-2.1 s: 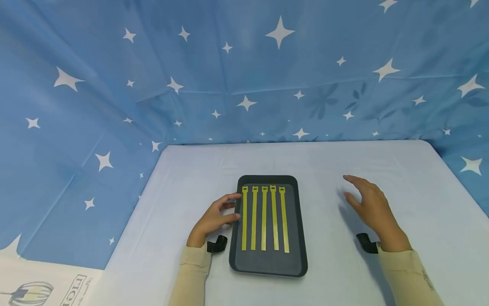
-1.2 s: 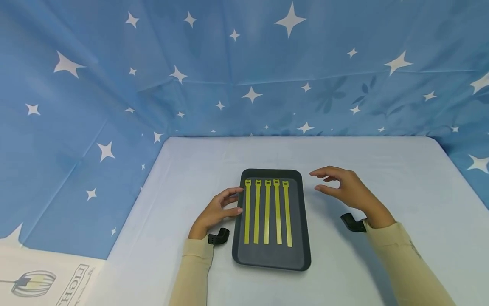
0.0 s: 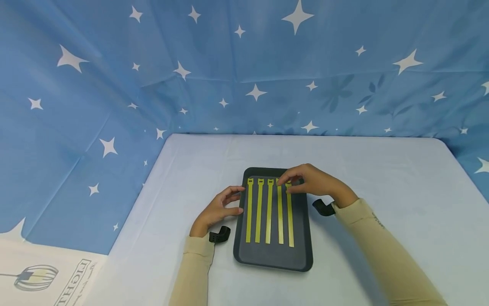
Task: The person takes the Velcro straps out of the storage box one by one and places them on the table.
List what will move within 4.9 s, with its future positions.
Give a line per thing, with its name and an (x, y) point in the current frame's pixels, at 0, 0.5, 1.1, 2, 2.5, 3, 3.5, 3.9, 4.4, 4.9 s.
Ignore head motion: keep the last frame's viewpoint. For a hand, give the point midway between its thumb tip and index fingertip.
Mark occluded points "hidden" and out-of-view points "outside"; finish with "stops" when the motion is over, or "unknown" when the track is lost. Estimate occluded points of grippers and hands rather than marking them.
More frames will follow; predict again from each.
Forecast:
yellow Velcro strap: (249, 210) (249, 210) (249, 210) (249, 210) (248, 211) (246, 198) (247, 178) (258, 169) (281, 168) (303, 172)
right hand: (287, 190) (273, 191) (260, 194) (252, 200) (253, 201) (253, 192) (258, 183) (267, 178) (285, 170) (307, 173)

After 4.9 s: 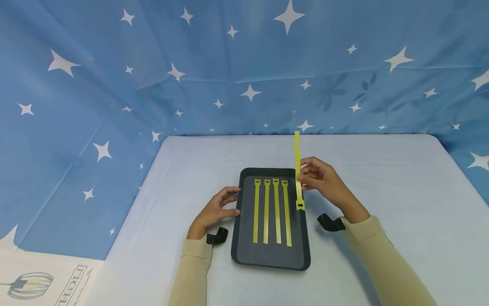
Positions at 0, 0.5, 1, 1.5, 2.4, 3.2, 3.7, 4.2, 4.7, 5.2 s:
yellow Velcro strap: (298, 171) (319, 177) (324, 187) (327, 194) (318, 190) stops
right hand: (303, 172) (320, 177) (323, 188) (323, 196) (320, 182) (287, 183) (269, 187) (260, 194) (258, 200) (259, 202)

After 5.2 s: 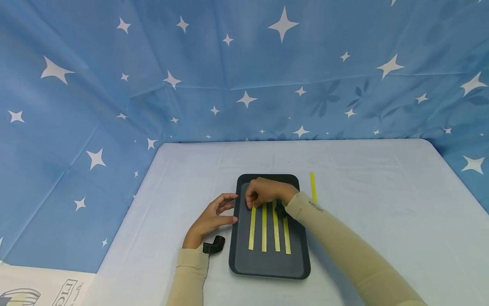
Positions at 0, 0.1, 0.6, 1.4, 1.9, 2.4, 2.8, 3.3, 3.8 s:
yellow Velcro strap: (253, 218) (253, 218) (252, 212) (249, 190) (258, 179) (267, 170) (278, 170) (292, 172) (306, 176)
right hand: (256, 208) (256, 208) (256, 205) (255, 191) (261, 179) (272, 175) (284, 174) (297, 173) (310, 175)

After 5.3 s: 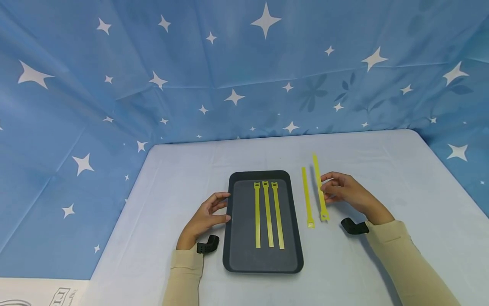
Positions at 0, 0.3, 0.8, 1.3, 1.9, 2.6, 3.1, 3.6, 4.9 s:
yellow Velcro strap: (319, 187) (321, 192) (321, 196) (319, 195) (301, 180) stops
right hand: (324, 187) (324, 190) (325, 194) (327, 195) (325, 184) (314, 181) (304, 179) (295, 181) (269, 190)

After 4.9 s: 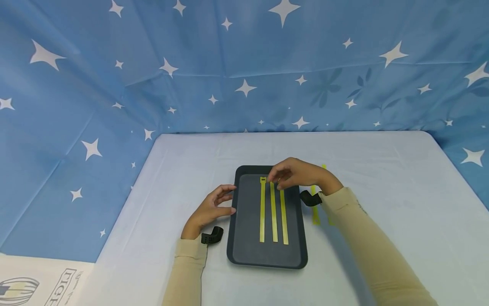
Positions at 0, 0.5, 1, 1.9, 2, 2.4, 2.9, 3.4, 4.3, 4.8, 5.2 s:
yellow Velcro strap: (263, 209) (263, 209) (263, 209) (263, 209) (262, 209) (260, 209) (255, 202) (254, 191) (254, 169) (265, 167) (274, 164)
right hand: (277, 186) (270, 189) (265, 193) (263, 194) (263, 194) (264, 196) (261, 194) (262, 189) (264, 176) (269, 169) (277, 163)

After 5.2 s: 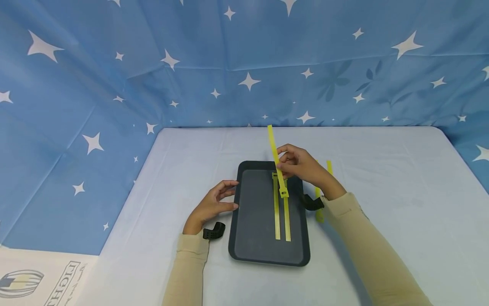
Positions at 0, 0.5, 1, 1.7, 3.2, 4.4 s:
yellow Velcro strap: (277, 162) (288, 160) (298, 161) (316, 168) (352, 184) (351, 195)
right hand: (281, 161) (291, 159) (302, 160) (320, 166) (357, 180) (357, 194)

